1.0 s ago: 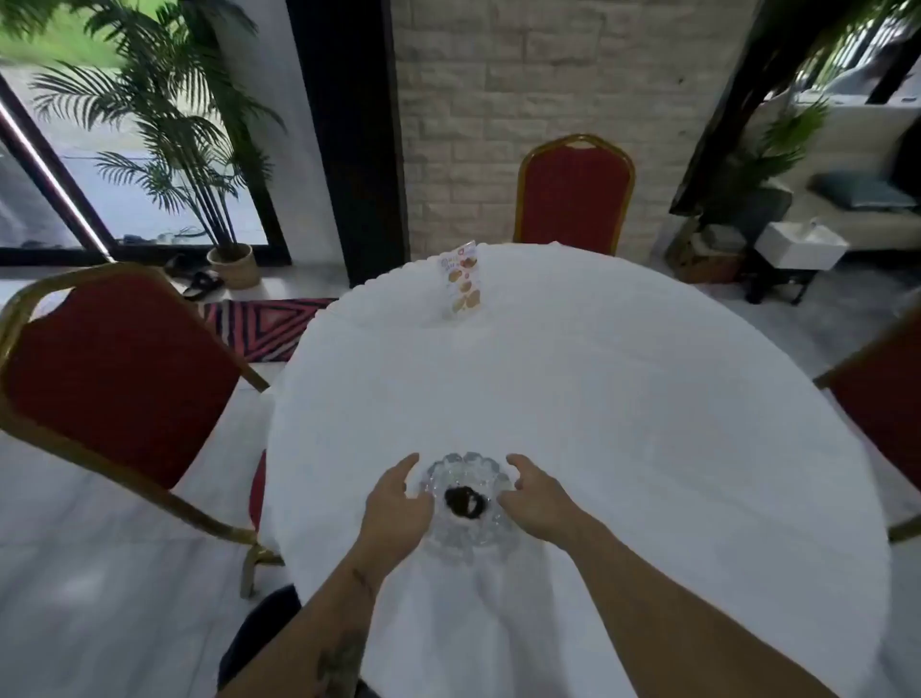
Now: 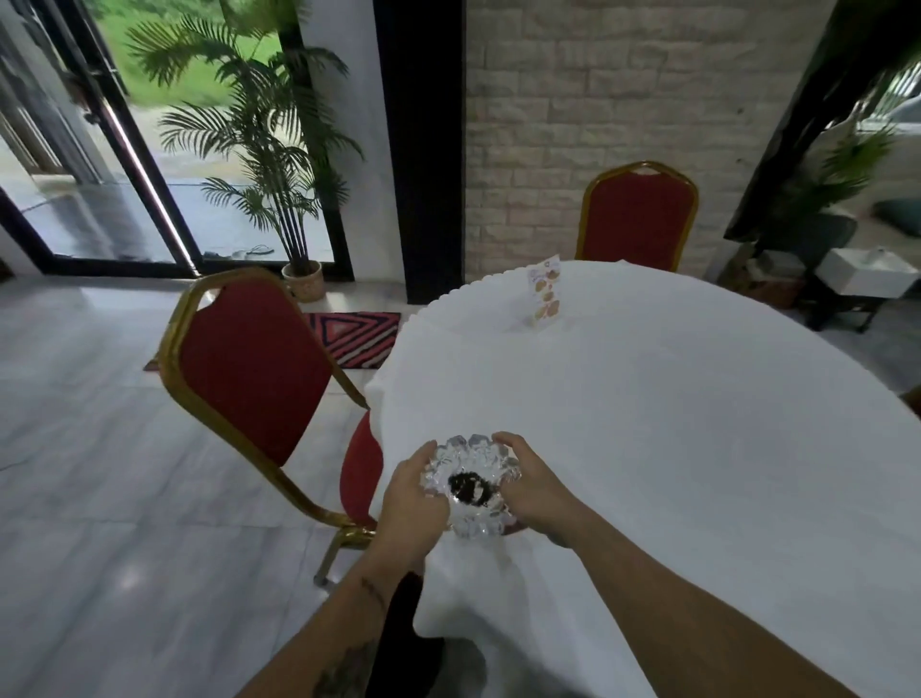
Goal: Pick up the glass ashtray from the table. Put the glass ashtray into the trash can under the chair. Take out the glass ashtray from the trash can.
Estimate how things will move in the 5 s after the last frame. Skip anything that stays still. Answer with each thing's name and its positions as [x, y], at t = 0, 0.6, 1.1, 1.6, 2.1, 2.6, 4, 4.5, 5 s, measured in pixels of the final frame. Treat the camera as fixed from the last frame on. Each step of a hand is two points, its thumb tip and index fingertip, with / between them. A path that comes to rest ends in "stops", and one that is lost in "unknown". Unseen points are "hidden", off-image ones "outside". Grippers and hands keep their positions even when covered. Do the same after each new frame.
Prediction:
clear glass ashtray: [471, 485] [268, 580] [275, 630] [337, 616] [353, 626] [355, 629] [350, 625] stops
left hand: [443, 497]/[452, 449] [230, 583]/[246, 536] [236, 628]/[256, 586] [308, 613]/[321, 589] [336, 625]/[337, 589] [336, 639]/[347, 622] [324, 629]/[341, 616] [316, 625]/[340, 617] [324, 632]/[340, 608]
right hand: [507, 490]/[486, 442] [299, 565]/[312, 522] [314, 609]/[314, 582] [352, 624]/[354, 601] [369, 630]/[372, 593] [381, 640]/[362, 621] [370, 638]/[348, 609] [365, 641]/[346, 610] [372, 630]/[356, 594]

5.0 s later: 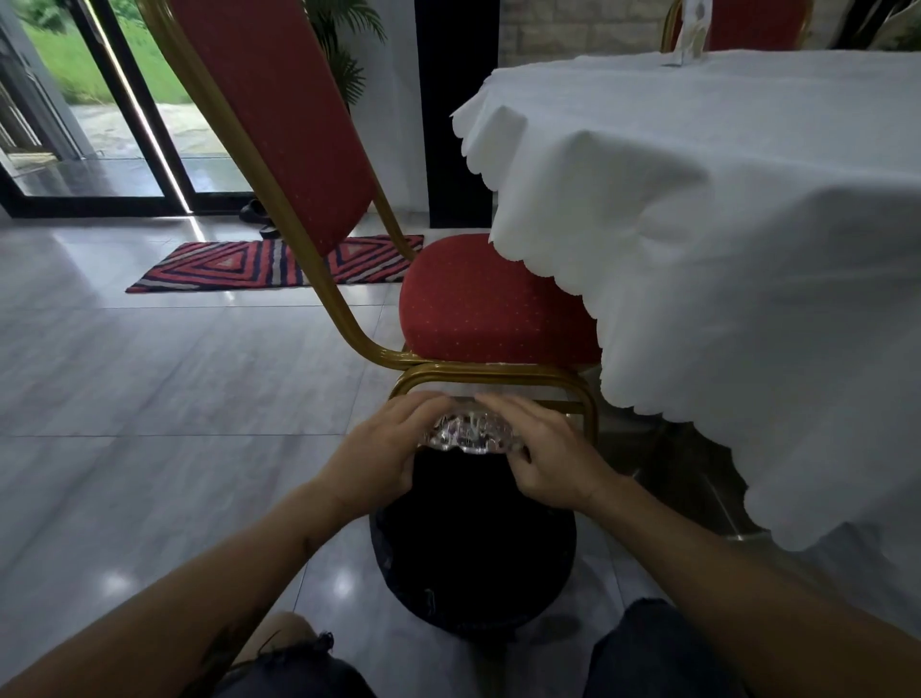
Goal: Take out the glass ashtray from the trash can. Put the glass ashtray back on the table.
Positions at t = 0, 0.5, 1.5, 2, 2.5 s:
clear glass ashtray: [466, 429] [452, 397] outside outside outside
left hand: [436, 436]/[458, 399] [403, 374]/[424, 335] outside outside outside
right hand: [508, 447]/[476, 392] [499, 393]/[487, 343] outside outside outside

